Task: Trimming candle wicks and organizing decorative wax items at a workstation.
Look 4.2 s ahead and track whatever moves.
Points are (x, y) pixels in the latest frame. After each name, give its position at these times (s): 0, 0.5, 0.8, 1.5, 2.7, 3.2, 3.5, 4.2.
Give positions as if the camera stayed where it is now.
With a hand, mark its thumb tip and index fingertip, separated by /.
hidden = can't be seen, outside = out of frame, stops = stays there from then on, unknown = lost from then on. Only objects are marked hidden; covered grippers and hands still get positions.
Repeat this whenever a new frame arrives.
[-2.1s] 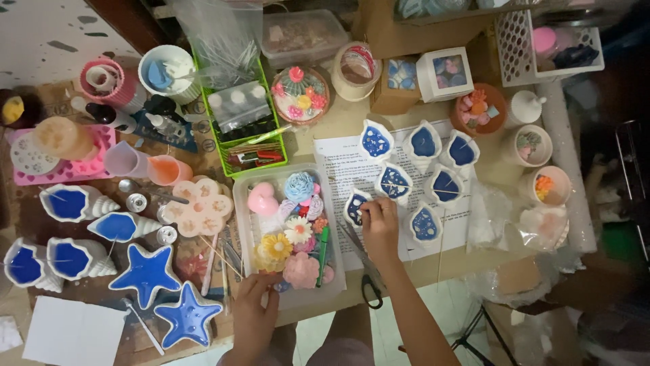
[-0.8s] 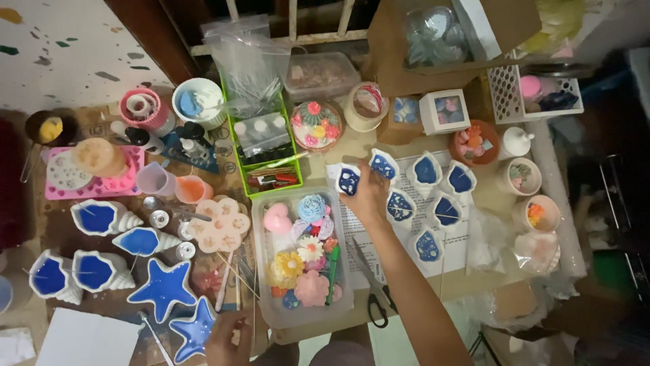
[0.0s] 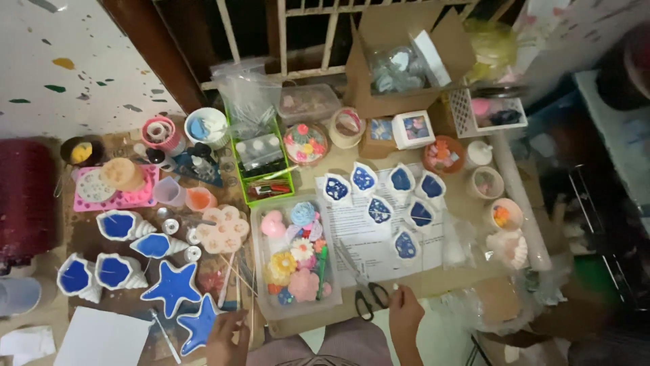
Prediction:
white shell candle with blue wax and cream decorations: (379, 210) (379, 210) (379, 210) (379, 210) (374, 262) (371, 271) (380, 241) (385, 235)
white shell candle with light blue decorated wax: (405, 245) (406, 240) (402, 249) (402, 249) (366, 206) (322, 220) (330, 227) (330, 227)
left hand: (245, 327)/(244, 313) (275, 346)/(273, 333) (310, 355)/(307, 343) (375, 239)/(371, 231) (385, 275)/(357, 256) (388, 282)/(357, 266) (394, 254)/(365, 238) (385, 256)/(371, 248)
right hand: (396, 290)/(398, 286) (401, 237)/(404, 230) (402, 223)/(400, 217) (403, 227)/(405, 220) (365, 221)/(372, 189) (326, 235)/(330, 200) (402, 241)/(399, 234) (408, 244)/(405, 241)

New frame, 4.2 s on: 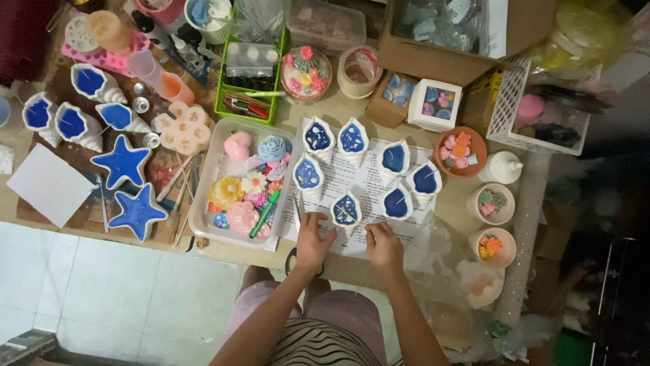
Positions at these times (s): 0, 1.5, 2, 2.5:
white shell candle with blue wax and cream decorations: (346, 211) (344, 213) (343, 213) (325, 217)
left hand: (335, 233)/(325, 218) (338, 222)/(336, 219) (338, 222)/(336, 218) (276, 241)/(284, 243)
right hand: (368, 232)/(368, 227) (384, 245)/(382, 240) (397, 262)/(397, 256) (291, 256)/(287, 247)

